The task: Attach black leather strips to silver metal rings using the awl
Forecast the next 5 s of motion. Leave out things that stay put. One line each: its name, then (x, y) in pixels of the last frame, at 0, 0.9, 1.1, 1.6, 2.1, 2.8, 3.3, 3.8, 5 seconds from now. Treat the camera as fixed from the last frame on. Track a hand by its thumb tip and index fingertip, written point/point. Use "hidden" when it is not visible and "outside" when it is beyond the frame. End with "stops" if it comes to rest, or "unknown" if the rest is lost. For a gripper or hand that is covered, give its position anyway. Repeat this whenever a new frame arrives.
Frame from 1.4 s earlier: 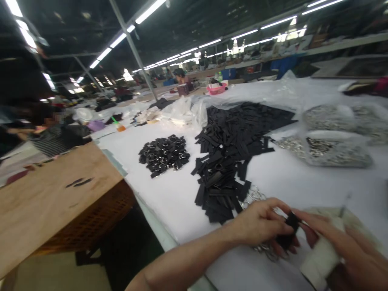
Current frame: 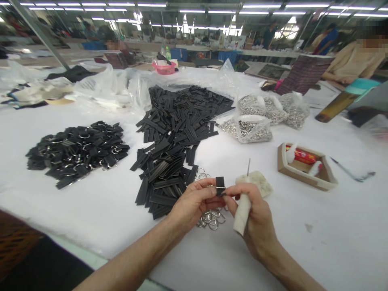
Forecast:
white-handled awl: (242, 210) (248, 198) (248, 198) (248, 198) (246, 199) (246, 202) (246, 203) (246, 203) (284, 197)
black leather strip: (220, 187) (222, 188) (224, 190) (224, 193) (223, 193) (223, 193) (223, 193) (223, 193) (220, 196)
silver metal ring: (221, 188) hidden hidden hidden hidden hidden hidden hidden (228, 203)
left hand: (221, 190)/(221, 184) (226, 193)/(225, 191) (228, 194)/(229, 194) (230, 202)/(231, 193) (232, 200)/(235, 198) (229, 198)/(229, 203) (229, 198)/(230, 202) (230, 198)/(230, 203) (226, 194)/(227, 201)
right hand: (229, 198)/(230, 194) (231, 192)/(237, 186) (231, 192)/(238, 189) (230, 194)/(238, 190) (229, 194)/(237, 191) (231, 194)/(236, 192) (232, 196)/(235, 193) (232, 195)/(236, 194) (255, 185)/(254, 183)

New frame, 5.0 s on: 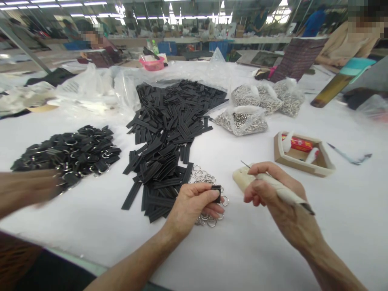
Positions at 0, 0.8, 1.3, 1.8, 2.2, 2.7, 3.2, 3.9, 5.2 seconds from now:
white-handled awl: (280, 190) (296, 173) (285, 173) (303, 173) (283, 181) (277, 181) (311, 186) (258, 220) (225, 239)
black leather strip: (216, 193) (221, 195) (221, 196) (223, 196) (224, 198) (224, 200) (220, 199) (212, 196) (95, 179)
left hand: (221, 191)/(224, 197) (227, 193)/(228, 200) (227, 195)/(230, 203) (227, 197)/(231, 203) (229, 199)/(233, 205) (228, 200)/(232, 209) (224, 197)/(228, 209) (217, 192)/(221, 203) (114, 197)/(121, 194)
right hand: (250, 180)/(249, 177) (267, 174)/(270, 183) (263, 175)/(265, 182) (267, 171)/(273, 181) (248, 178)/(256, 190) (245, 182)/(253, 193) (267, 173)/(267, 177) (233, 199)/(232, 195) (218, 221)/(214, 229)

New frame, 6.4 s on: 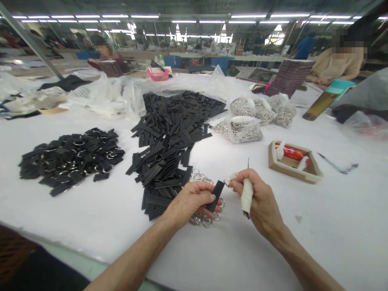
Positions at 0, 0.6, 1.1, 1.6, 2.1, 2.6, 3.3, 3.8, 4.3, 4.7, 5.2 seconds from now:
white-handled awl: (247, 195) (245, 198) (236, 214) (230, 218) (236, 219) (242, 202) (244, 202) (245, 201) (244, 203) stops
black leather strip: (215, 196) (218, 199) (210, 189) (213, 188) (215, 192) stops
silver metal ring: (229, 182) (224, 197) (211, 189) (214, 189) hidden hidden hidden hidden hidden hidden hidden
left hand: (218, 197)/(222, 194) (214, 199)/(221, 201) (212, 190)/(210, 177) (213, 194)/(213, 187) (220, 192)/(221, 200) (224, 198)/(226, 202) (224, 199)/(227, 202) (225, 202)/(230, 203) (222, 197)/(225, 202) stops
right hand: (233, 182)/(237, 185) (231, 192)/(234, 194) (228, 201)/(223, 204) (224, 205)/(217, 212) (222, 201)/(226, 202) (225, 192)/(233, 194) (224, 193)/(232, 190) (225, 194)/(233, 192) (225, 193)/(232, 192) stops

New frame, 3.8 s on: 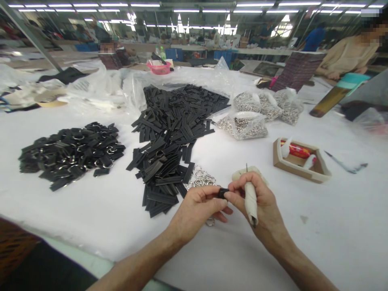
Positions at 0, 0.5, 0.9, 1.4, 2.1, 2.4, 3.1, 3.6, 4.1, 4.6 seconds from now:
white-handled awl: (250, 200) (249, 202) (247, 202) (246, 203) (306, 188) (312, 177) (283, 175) (304, 184) (290, 186) (281, 186)
black leather strip: (223, 193) (221, 192) (220, 192) (220, 192) (217, 193) (216, 190) (218, 191) (223, 197) (226, 200) (227, 203)
silver metal ring: hidden hidden hidden hidden (224, 200) (226, 197) (226, 196) (230, 202) (231, 205) (231, 209)
left hand: (228, 201)/(234, 202) (225, 195)/(228, 200) (225, 196)/(227, 202) (225, 195)/(228, 203) (222, 191)/(226, 200) (223, 190)/(223, 195) (224, 191)/(225, 195) (228, 196)/(232, 201) (230, 202)/(236, 206) (231, 204)/(235, 212)
right hand: (228, 193)/(237, 190) (229, 192)/(236, 191) (228, 192)/(235, 192) (227, 192)/(234, 192) (270, 175)/(261, 174) (273, 170)/(273, 179) (260, 177)/(265, 184) (262, 179)/(269, 190) (254, 185)/(258, 193) (247, 187)/(252, 197)

